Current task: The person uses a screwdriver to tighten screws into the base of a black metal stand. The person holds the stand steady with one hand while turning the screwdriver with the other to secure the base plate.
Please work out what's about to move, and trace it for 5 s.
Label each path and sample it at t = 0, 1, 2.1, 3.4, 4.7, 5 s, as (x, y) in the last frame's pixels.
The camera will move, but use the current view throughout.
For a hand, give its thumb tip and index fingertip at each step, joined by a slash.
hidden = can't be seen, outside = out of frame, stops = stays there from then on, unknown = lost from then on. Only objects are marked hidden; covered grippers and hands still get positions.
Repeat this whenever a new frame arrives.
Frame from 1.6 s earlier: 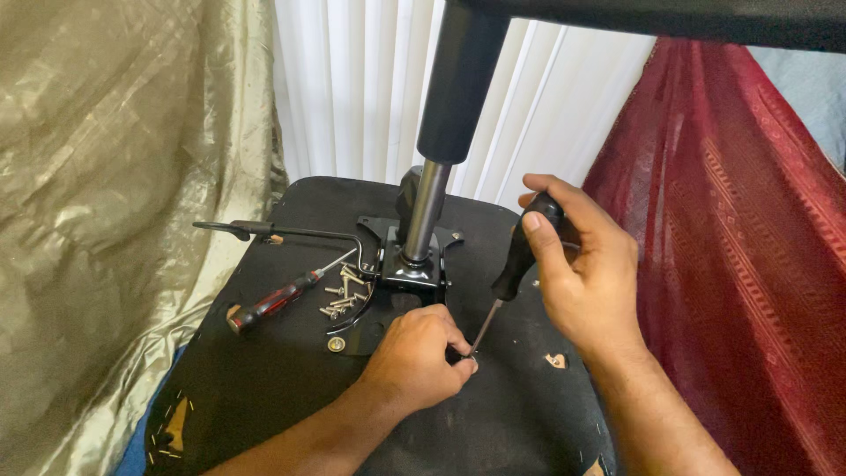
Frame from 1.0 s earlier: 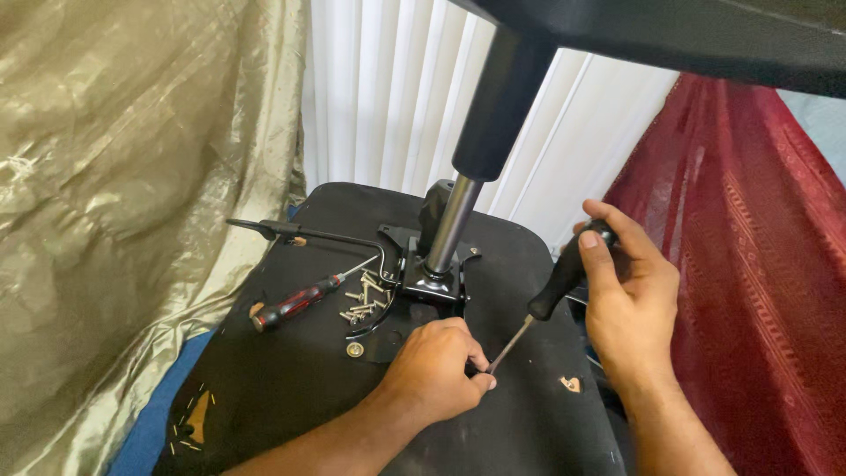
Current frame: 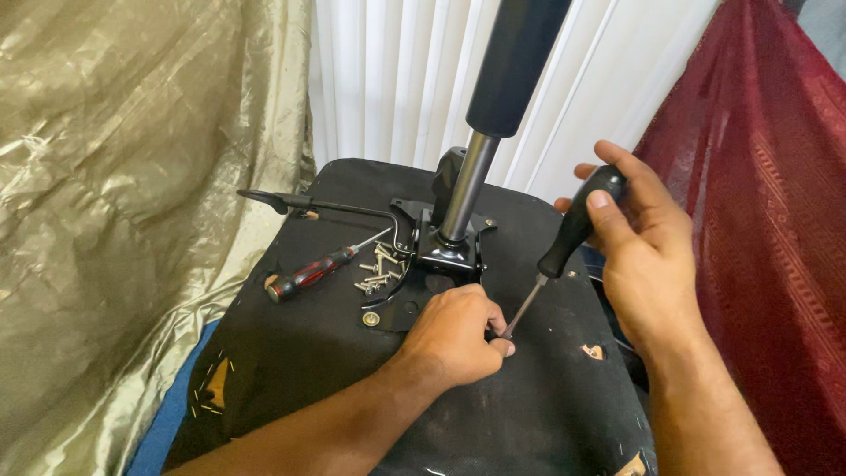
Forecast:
black-handled screwdriver: (559, 253) (568, 258) (575, 265) (580, 265) (567, 258) (557, 256)
right hand: (594, 199)/(596, 154) (616, 158)/(613, 150) (580, 199)/(611, 184) (604, 196)/(634, 185) (574, 201)/(603, 166) (583, 201)/(583, 168)

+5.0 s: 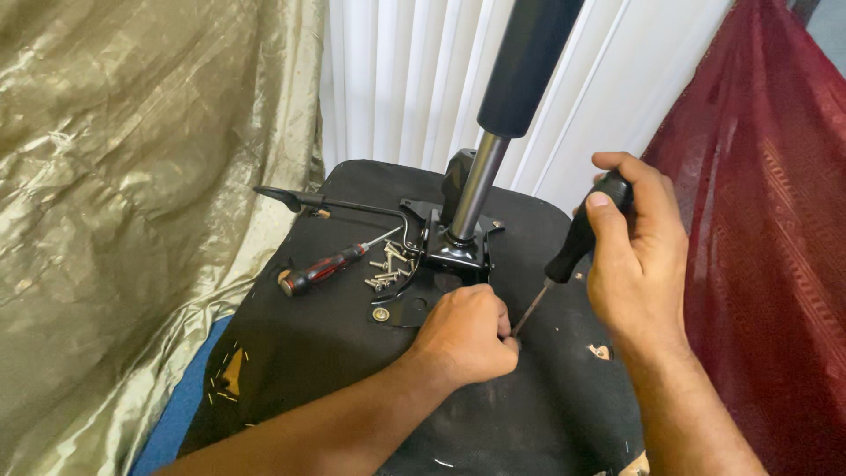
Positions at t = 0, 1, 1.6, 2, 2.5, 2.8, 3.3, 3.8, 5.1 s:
black-handled screwdriver: (570, 255) (575, 257) (595, 272) (601, 279) (603, 286) (593, 280) (586, 282) (591, 288) (579, 287)
left hand: (505, 344)/(496, 343) (506, 344)/(496, 346) (511, 345)/(499, 344) (507, 343)/(505, 342) (517, 341)/(522, 330) stops
right hand: (597, 201)/(597, 168) (581, 186)/(605, 171) (642, 222)/(653, 191) (654, 232)/(658, 207) (632, 225)/(672, 203) (638, 250)/(657, 189) (612, 222)/(634, 189) (618, 235)/(646, 220) (596, 216)/(629, 208)

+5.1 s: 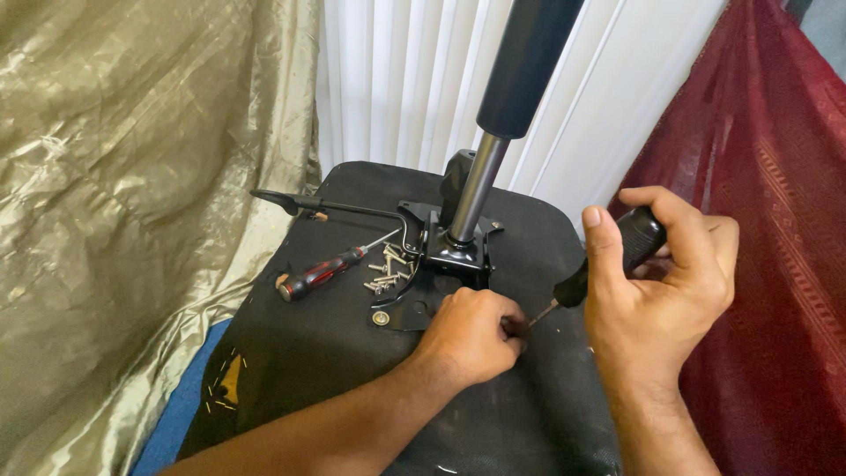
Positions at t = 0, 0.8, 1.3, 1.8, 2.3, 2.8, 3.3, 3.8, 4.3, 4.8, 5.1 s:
black-handled screwdriver: (578, 286) (597, 274) (588, 275) (589, 266) (576, 261) (591, 272) (591, 271) (577, 267) (576, 262) (602, 281) (593, 274)
right hand: (594, 214)/(627, 205) (646, 229)/(643, 194) (596, 218)/(620, 197) (621, 218)/(621, 178) (618, 204)/(601, 174) (619, 213)/(637, 199) (614, 206)/(641, 188) (622, 211)/(627, 170) (619, 198)/(613, 166) (632, 220)/(669, 197) (650, 234)/(658, 187)

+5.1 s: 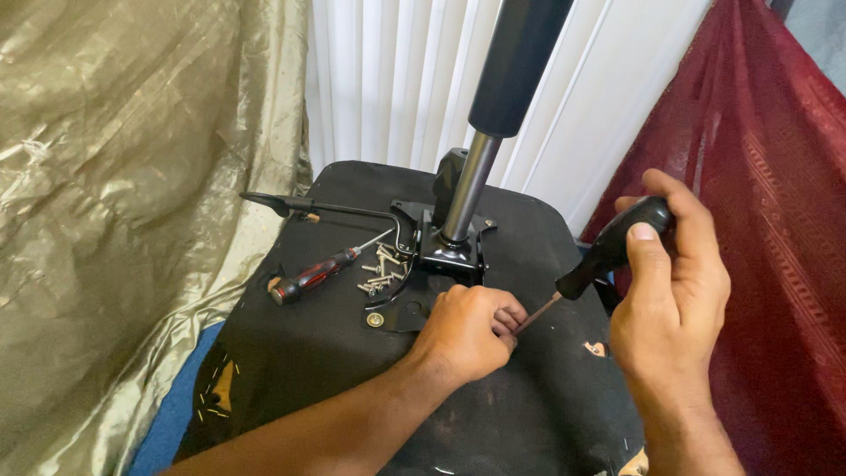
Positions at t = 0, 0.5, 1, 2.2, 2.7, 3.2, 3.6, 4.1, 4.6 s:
black-handled screwdriver: (587, 271) (596, 270) (595, 270) (573, 255) (579, 261) (579, 257) (585, 260) stops
right hand: (643, 230)/(650, 183) (635, 216)/(661, 186) (621, 228)/(658, 179) (600, 213)/(608, 163) (581, 223)/(619, 178) (597, 212)/(613, 173) (618, 212)/(624, 177) (590, 205)/(622, 176) (605, 208)/(627, 176)

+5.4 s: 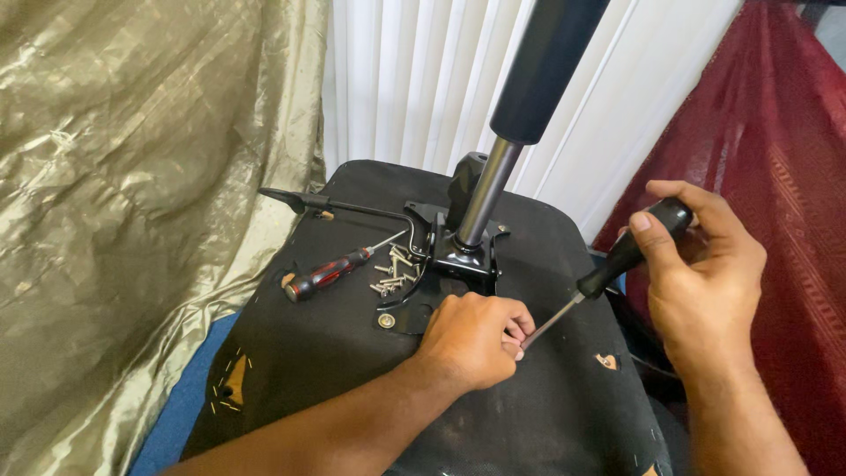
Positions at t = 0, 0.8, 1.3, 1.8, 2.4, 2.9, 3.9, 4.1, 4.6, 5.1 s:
black-handled screwdriver: (604, 272) (603, 274) (599, 269) (599, 274) (605, 278) (588, 274) (590, 264) (583, 264) (574, 259) (588, 267)
right hand: (635, 216)/(649, 188) (608, 237)/(647, 195) (647, 224)/(639, 178) (643, 206)/(633, 183) (634, 204)/(653, 193) (601, 213)/(629, 183) (623, 213)/(635, 165) (597, 227)/(622, 168) (606, 220)/(613, 161) (606, 218)/(636, 178)

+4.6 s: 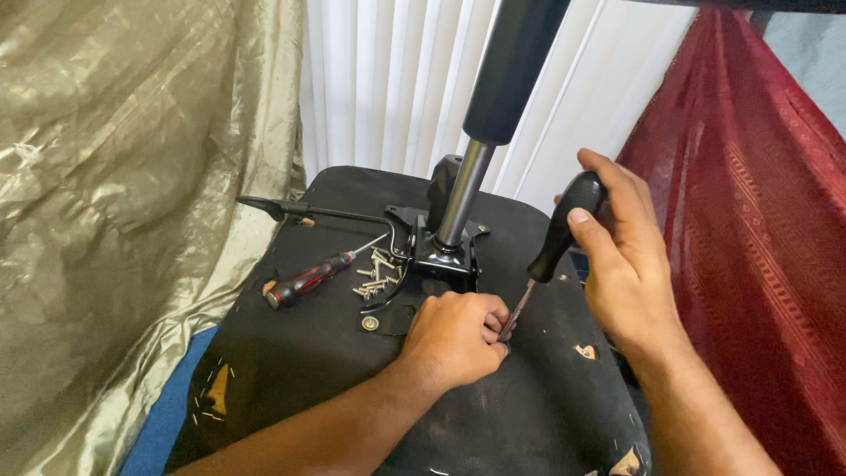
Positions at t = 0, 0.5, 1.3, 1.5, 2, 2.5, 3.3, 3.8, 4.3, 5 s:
right hand: (579, 217)/(583, 161) (579, 215)/(606, 176) (553, 199)/(568, 160) (578, 195)/(569, 158) (583, 199)/(589, 176) (569, 207)/(591, 185) (568, 200)/(589, 180) (580, 203)/(561, 163) (572, 211)/(579, 171) (575, 205)/(578, 159)

